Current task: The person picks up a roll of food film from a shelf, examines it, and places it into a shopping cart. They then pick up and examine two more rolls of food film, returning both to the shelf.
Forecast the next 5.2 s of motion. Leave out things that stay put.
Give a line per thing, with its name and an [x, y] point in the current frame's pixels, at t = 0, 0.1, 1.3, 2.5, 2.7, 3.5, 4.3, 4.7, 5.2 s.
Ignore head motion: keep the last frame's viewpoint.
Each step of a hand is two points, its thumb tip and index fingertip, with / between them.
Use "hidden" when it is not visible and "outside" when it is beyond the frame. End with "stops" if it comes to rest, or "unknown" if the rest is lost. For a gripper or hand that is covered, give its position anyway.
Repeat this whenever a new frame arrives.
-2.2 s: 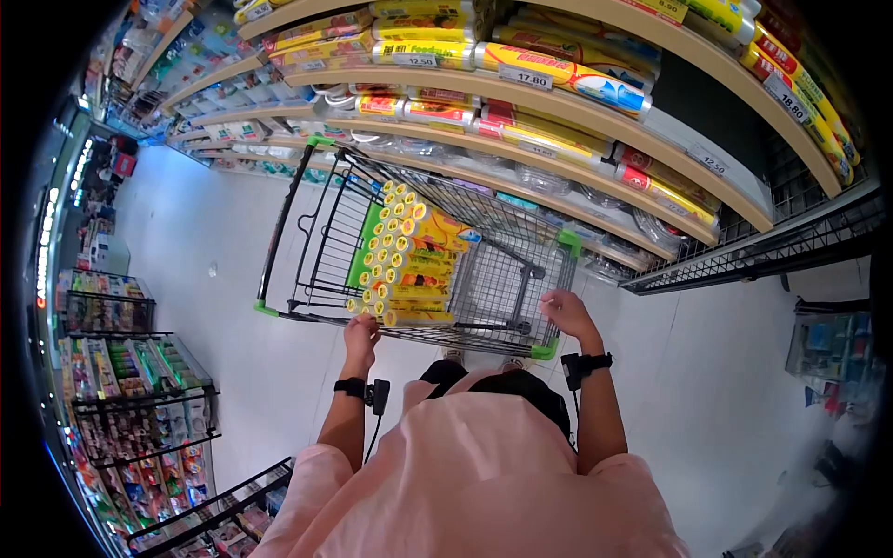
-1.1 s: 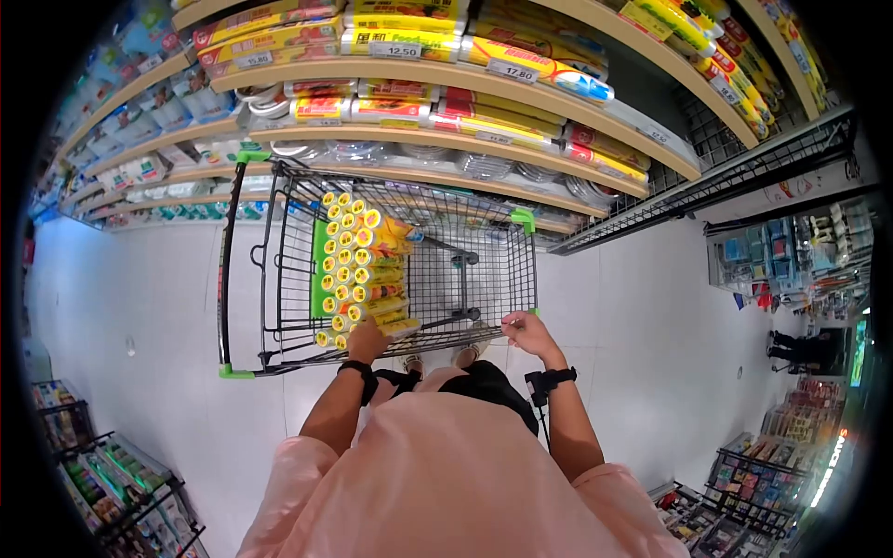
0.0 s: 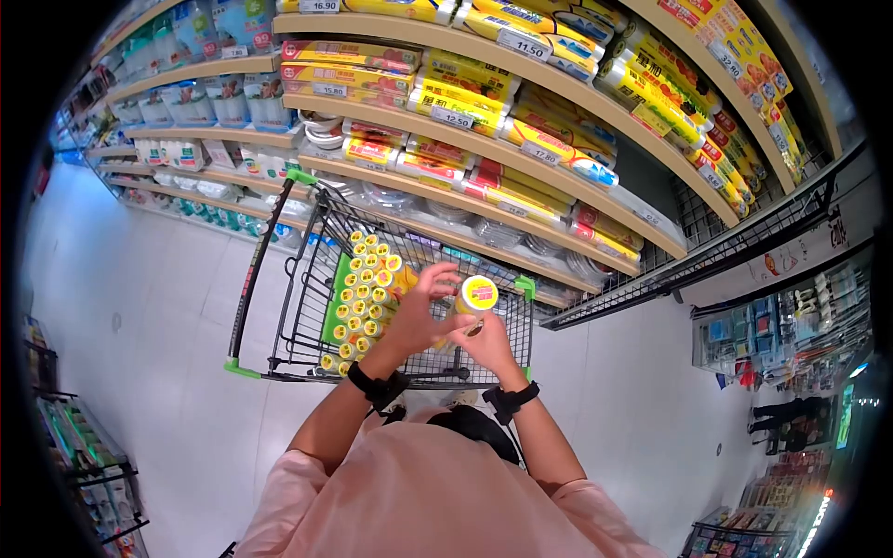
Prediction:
yellow food film roll: [469, 303] [482, 300] [486, 283] [471, 281] [472, 284] [470, 308] [504, 285] [552, 219] [579, 147]
left hand: [467, 322]/[454, 274] [452, 321]/[441, 280] [413, 310]/[394, 263] [379, 286]/[378, 262] [386, 291]/[381, 261] [469, 337]/[453, 284] [461, 288]/[451, 246] [498, 204]/[491, 172] [536, 130]/[522, 108]
right hand: [449, 332]/[462, 313] [461, 319]/[472, 305] [540, 284]/[525, 272] [559, 285]/[541, 275] [557, 289]/[547, 279] [510, 292]/[491, 291] [565, 307]/[557, 296] [609, 258]/[617, 239] [630, 183]/[643, 166]

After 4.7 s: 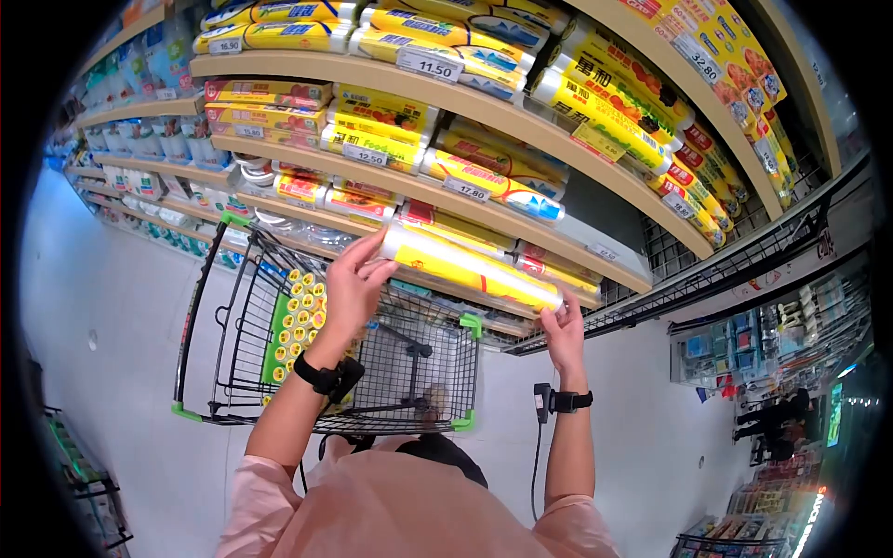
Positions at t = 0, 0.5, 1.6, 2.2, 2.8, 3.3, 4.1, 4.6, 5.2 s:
yellow food film roll: [472, 269] [513, 178] [501, 171] [502, 161] stops
yellow food film roll: [347, 317] [347, 317] [347, 317] [347, 317] [347, 317] [347, 317] [346, 316] [342, 330] [368, 329]
left hand: [393, 265]/[386, 227] [453, 166]/[438, 140] [468, 171]/[463, 148] [311, 322]/[303, 308] [264, 404]/[264, 402] [273, 397]/[272, 394] [272, 408]/[269, 404] [274, 402]/[272, 397] [264, 405]/[262, 402]
right hand: [542, 312]/[555, 286] [574, 218]/[593, 197] [561, 202]/[569, 202] [533, 236]/[534, 232] [397, 398]/[398, 392] [374, 384]/[368, 363] [325, 327]/[316, 308] [333, 337]/[324, 313] [357, 334]/[367, 316]

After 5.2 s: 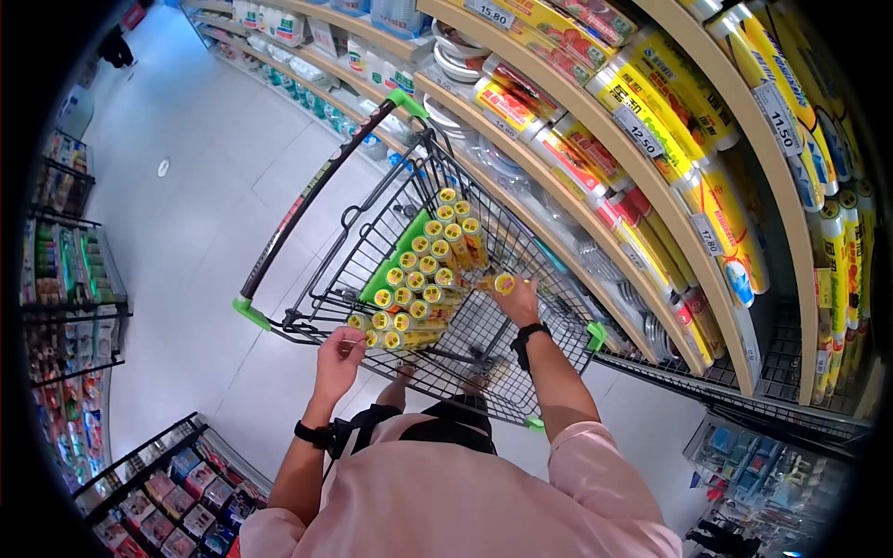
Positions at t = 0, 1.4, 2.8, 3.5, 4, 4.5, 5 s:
yellow food film roll: [477, 247] [574, 293] [542, 291] [526, 295] [533, 295] [551, 307] [597, 340]
yellow food film roll: [495, 285] [546, 309] [491, 322] [484, 336] [489, 340] [507, 347] [555, 374]
left hand: [363, 344]/[362, 339] [596, 370]/[601, 327] [481, 308]/[523, 277] [451, 302]/[504, 278] [462, 311]/[508, 283] [498, 328]/[542, 304] [568, 357]/[591, 342]
right hand: [492, 293]/[509, 278] [620, 400]/[644, 346] [584, 454]/[633, 398] [599, 445]/[643, 410] [651, 422]/[643, 398] [627, 432]/[650, 389] [662, 437]/[662, 408]

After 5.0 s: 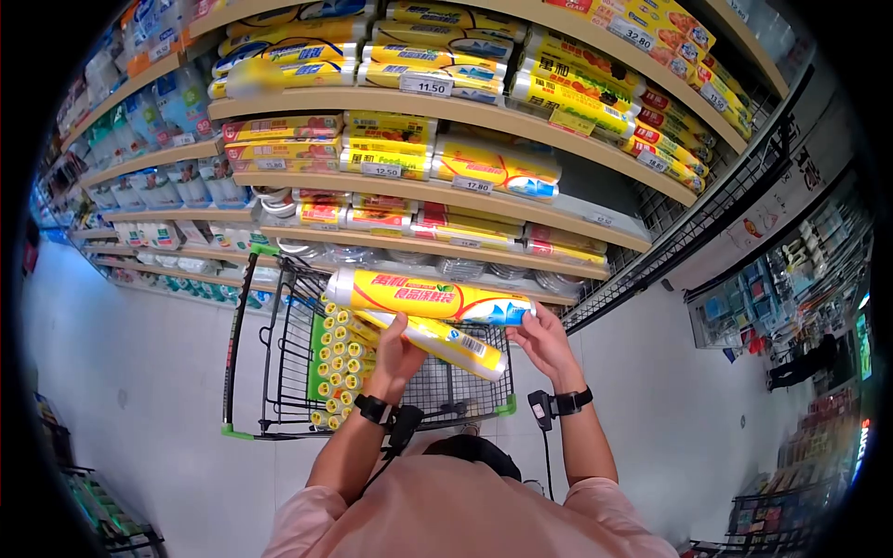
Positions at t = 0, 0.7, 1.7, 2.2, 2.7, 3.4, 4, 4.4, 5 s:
yellow food film roll: [433, 297] [541, 253] [545, 153] [503, 142] stops
yellow food film roll: [430, 339] [493, 301] [480, 309] [451, 312] [444, 307] [474, 296] [530, 256] [543, 254] [511, 239]
left hand: [399, 311]/[416, 297] [483, 288]/[477, 280] [464, 299]/[460, 292] [434, 303]/[428, 298] [416, 301]/[424, 293] [448, 293]/[446, 281] [523, 256]/[506, 241] [478, 245]/[491, 249] [459, 239]/[444, 220]
right hand: [525, 313]/[514, 300] [611, 270]/[599, 265] [590, 163]/[584, 164] [559, 152]/[565, 159] [550, 153]/[552, 159] [573, 191]/[571, 187] [602, 250]/[583, 253] [604, 267]/[603, 246] [580, 255]/[576, 240]

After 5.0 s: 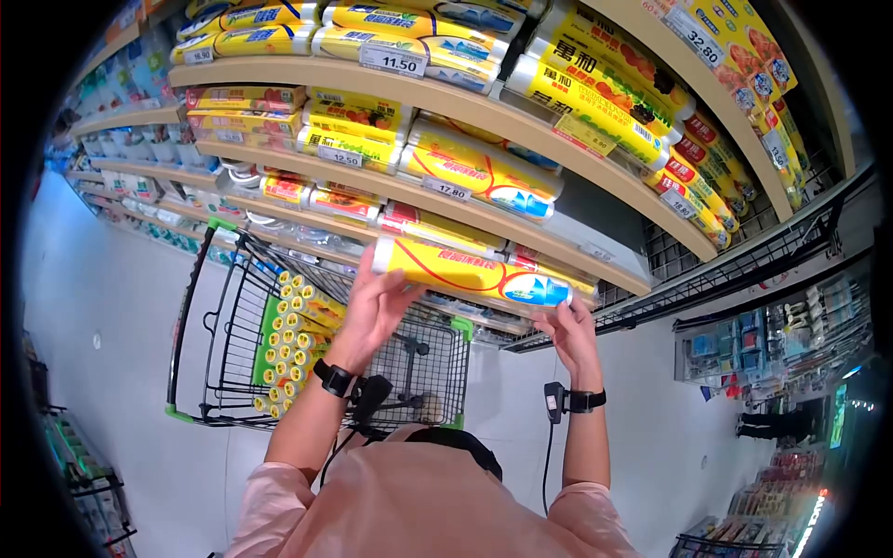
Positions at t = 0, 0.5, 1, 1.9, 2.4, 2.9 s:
yellow food film roll: [473, 273] [490, 242] [502, 190] [499, 145] stops
left hand: [400, 271]/[392, 237] [411, 221]/[395, 201] [420, 177]/[406, 160] [436, 137]/[423, 135] [434, 144]/[429, 142] [415, 170]/[412, 137]
right hand: [558, 304]/[560, 281] [582, 282]/[586, 260] [583, 231]/[590, 217] [566, 182]/[571, 168] [550, 188]/[561, 175] [544, 191]/[561, 177]

